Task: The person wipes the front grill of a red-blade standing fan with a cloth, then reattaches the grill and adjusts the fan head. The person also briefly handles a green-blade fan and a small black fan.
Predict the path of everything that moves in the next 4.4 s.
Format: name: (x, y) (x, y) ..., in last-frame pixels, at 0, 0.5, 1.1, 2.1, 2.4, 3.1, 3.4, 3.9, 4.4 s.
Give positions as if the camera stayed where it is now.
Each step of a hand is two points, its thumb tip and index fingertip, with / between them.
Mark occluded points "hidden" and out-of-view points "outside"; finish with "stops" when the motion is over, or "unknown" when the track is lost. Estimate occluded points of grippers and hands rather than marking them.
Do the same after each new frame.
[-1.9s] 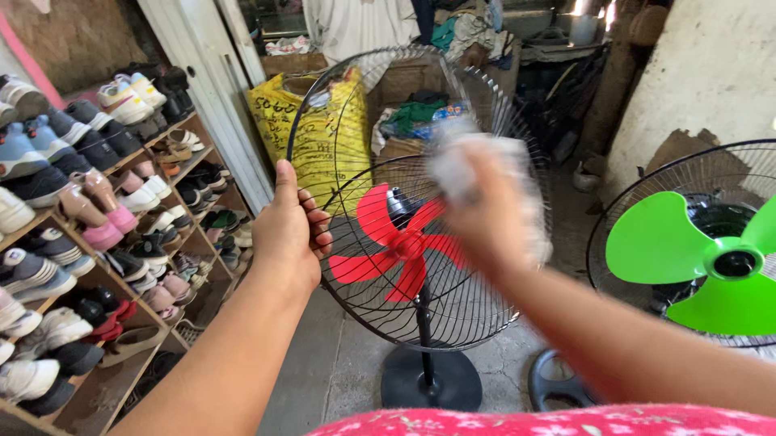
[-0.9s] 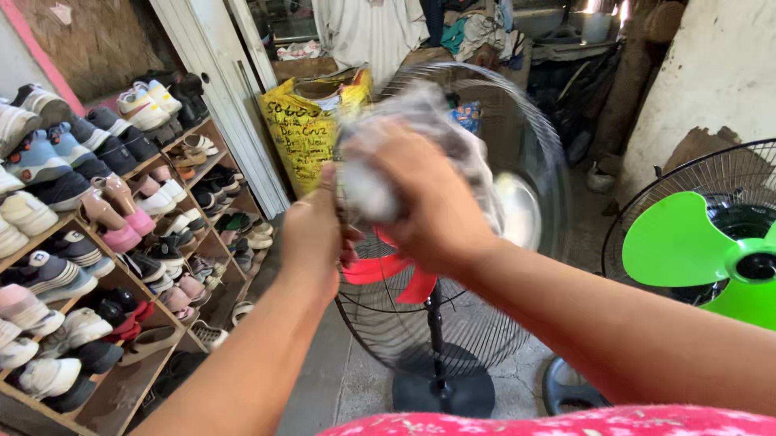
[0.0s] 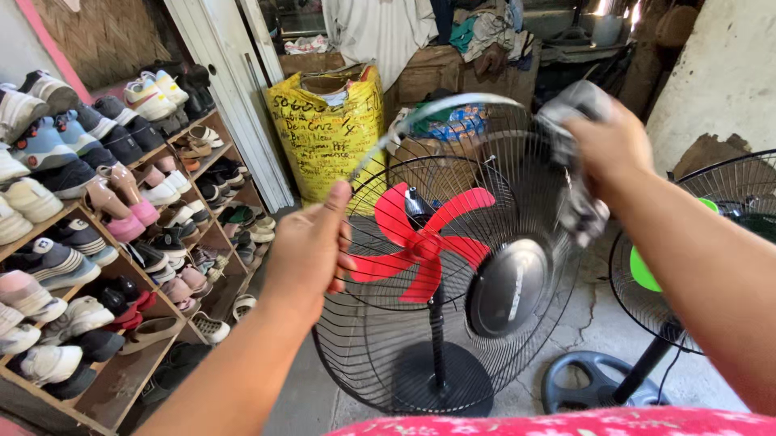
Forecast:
black wire front fan grill: (455, 260) (409, 176) (573, 269) hidden hidden (376, 427) (359, 312) (430, 233) (449, 222)
grey cleaning cloth: (572, 151) (486, 381) outside hidden hidden hidden hidden hidden hidden
left hand: (338, 185)/(342, 239) (282, 152)/(309, 192) (421, 187)/(428, 241) unknown
right hand: (559, 124)/(561, 117) (501, 329)/(484, 336) outside unknown

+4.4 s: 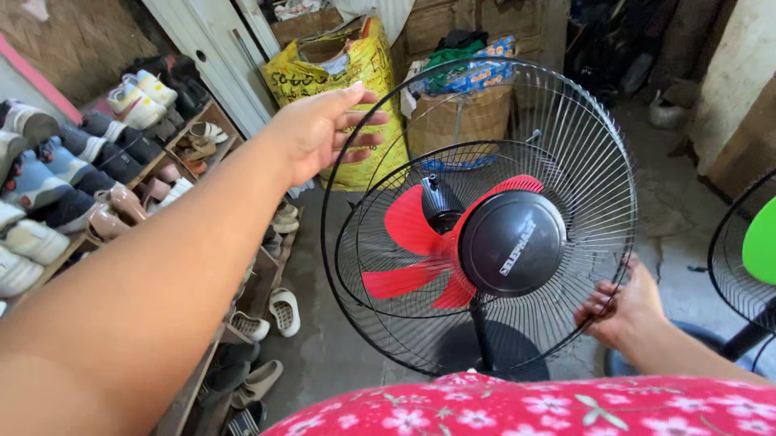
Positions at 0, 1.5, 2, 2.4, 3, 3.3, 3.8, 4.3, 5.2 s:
black wire front fan grill: (487, 224) (457, 202) (455, 215) (458, 239) (463, 236) (461, 235) (470, 255) (474, 264) (458, 236)
left hand: (355, 92)/(370, 105) (323, 155)/(336, 164) (328, 165)/(341, 173) (372, 219)/(359, 210) (383, 232)/(369, 219) (381, 230)/(370, 218) (386, 289)/(374, 265) (390, 298)/(380, 274) (373, 237)/(339, 211)
right hand: (637, 255)/(617, 291) (581, 298)/(538, 297) (567, 289)/(529, 299) (546, 285)/(570, 283) (568, 198)/(590, 149) (563, 195)/(583, 151) (587, 243)/(614, 187) (584, 252)/(610, 197) (538, 189)/(561, 131)

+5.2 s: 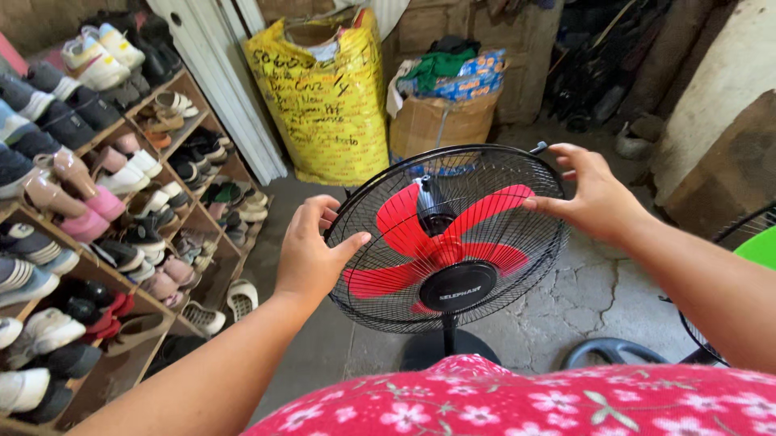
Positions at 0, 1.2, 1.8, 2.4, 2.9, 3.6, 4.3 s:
left hand: (365, 237)/(332, 207) (415, 234)/(408, 155) (412, 237)/(407, 156) (418, 242)/(408, 161) (418, 237)/(405, 160) (419, 242)/(406, 165) (426, 230)/(414, 163)
right hand: (528, 207)/(552, 154) (525, 197)/(540, 163) (531, 177)/(534, 134) (543, 146)/(523, 177) (538, 162)/(516, 187) (536, 165)/(510, 188) (536, 171)/(512, 185)

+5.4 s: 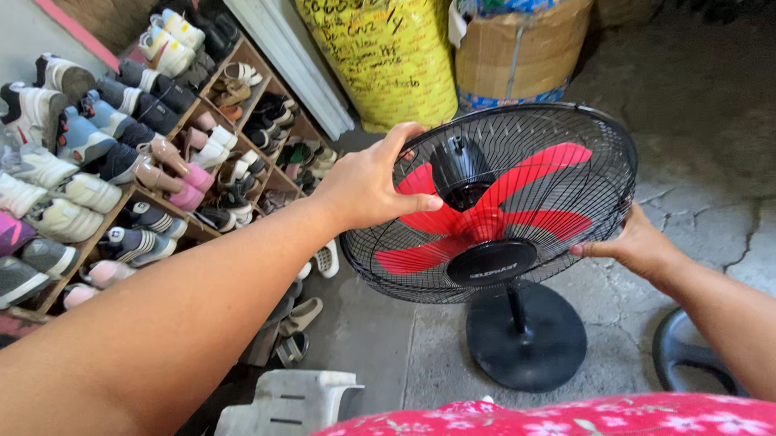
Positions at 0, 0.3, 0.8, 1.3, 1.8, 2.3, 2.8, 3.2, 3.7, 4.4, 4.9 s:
black wire front fan grill: (490, 216) (487, 213) (488, 216) (495, 213) (499, 211) (497, 211) (470, 231) (440, 227) (428, 234) (430, 233) (437, 225)
red-blade standing fan: (481, 223) (479, 221) (479, 224) (487, 224) (488, 222) (489, 222) (467, 237) (439, 232) (427, 235) (427, 234) (437, 230)
left hand: (435, 207)/(413, 128) (440, 200)/(413, 120) (434, 207)/(410, 126) (431, 209)/(408, 132) (433, 208)/(408, 130) (435, 212)/(411, 131) (406, 206)/(392, 121) (299, 163)/(330, 163) (353, 176)/(364, 161) (339, 161)/(369, 154) (343, 149)/(387, 171)
right hand: (575, 251)/(596, 196) (586, 240)/(594, 197) (595, 237)/(603, 198) (643, 194)/(589, 204) (616, 185)/(574, 186) (609, 196)/(576, 198) (639, 151)/(624, 172) (473, 82)/(470, 70) (413, 132)/(427, 121) (394, 144)/(410, 132) (399, 138)/(412, 124)

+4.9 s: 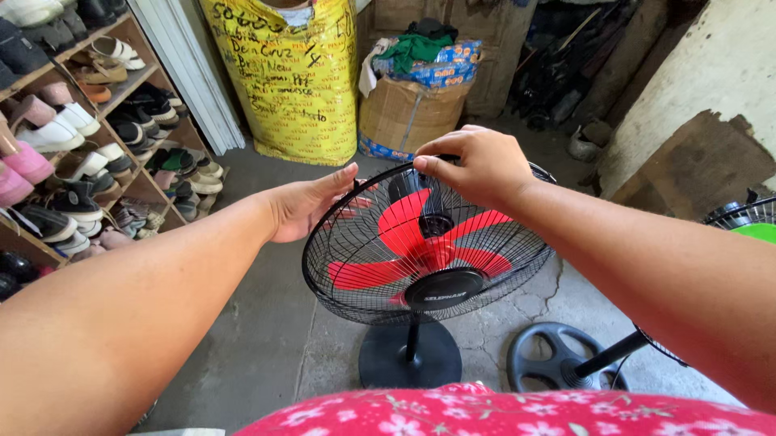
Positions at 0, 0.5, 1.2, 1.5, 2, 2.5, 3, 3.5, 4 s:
red-blade standing fan: (434, 253) (437, 252) (427, 250) (427, 248) (430, 248) (417, 243) (418, 241) stops
left hand: (351, 165)/(375, 195) (371, 170)/(377, 195) (282, 256)/(284, 235) (311, 285)/(314, 272) (309, 278)/(311, 276) (314, 284)/(312, 276) (311, 263)/(327, 282) (319, 269)/(335, 281) (316, 273)/(333, 285)
right hand: (419, 165)/(422, 156) (413, 167)/(420, 154) (417, 167)/(419, 152) (414, 162)/(416, 152) (362, 201)/(359, 149) (356, 201)/(368, 179) (353, 196)/(364, 174) (358, 196)/(365, 172) (363, 189)/(369, 168)

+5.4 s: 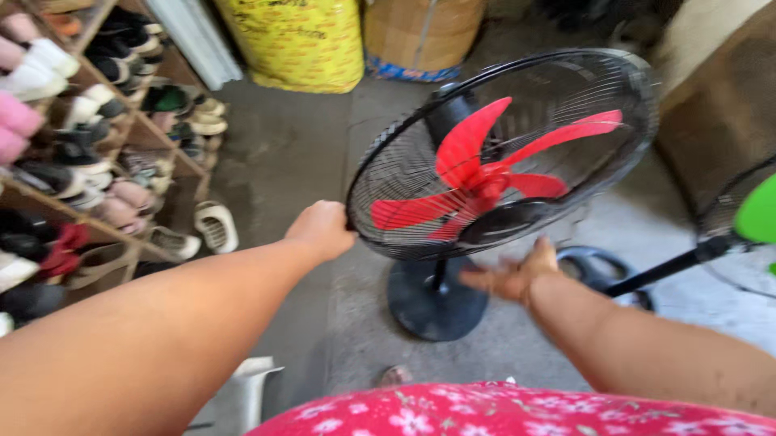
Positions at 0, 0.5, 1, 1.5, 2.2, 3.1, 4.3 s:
black wire front fan grill: (500, 172) (498, 161) (487, 178) (487, 171) (485, 176) (479, 177) (477, 192)
red-blade standing fan: (487, 185) (486, 175) (486, 182) (482, 181) (484, 186) (482, 187) (477, 200)
left hand: (352, 233)/(344, 228) (358, 234)/(351, 214) (359, 230)/(359, 211) (350, 223)/(353, 206) (325, 208)/(350, 219) (318, 208)/(343, 217) (332, 169)/(346, 180)
right hand: (540, 238)/(497, 255) (541, 216)/(492, 237) (511, 136)/(525, 136) (468, 84)/(471, 67) (469, 81)/(477, 68) (469, 82)/(479, 69) (717, 55)/(683, 47)

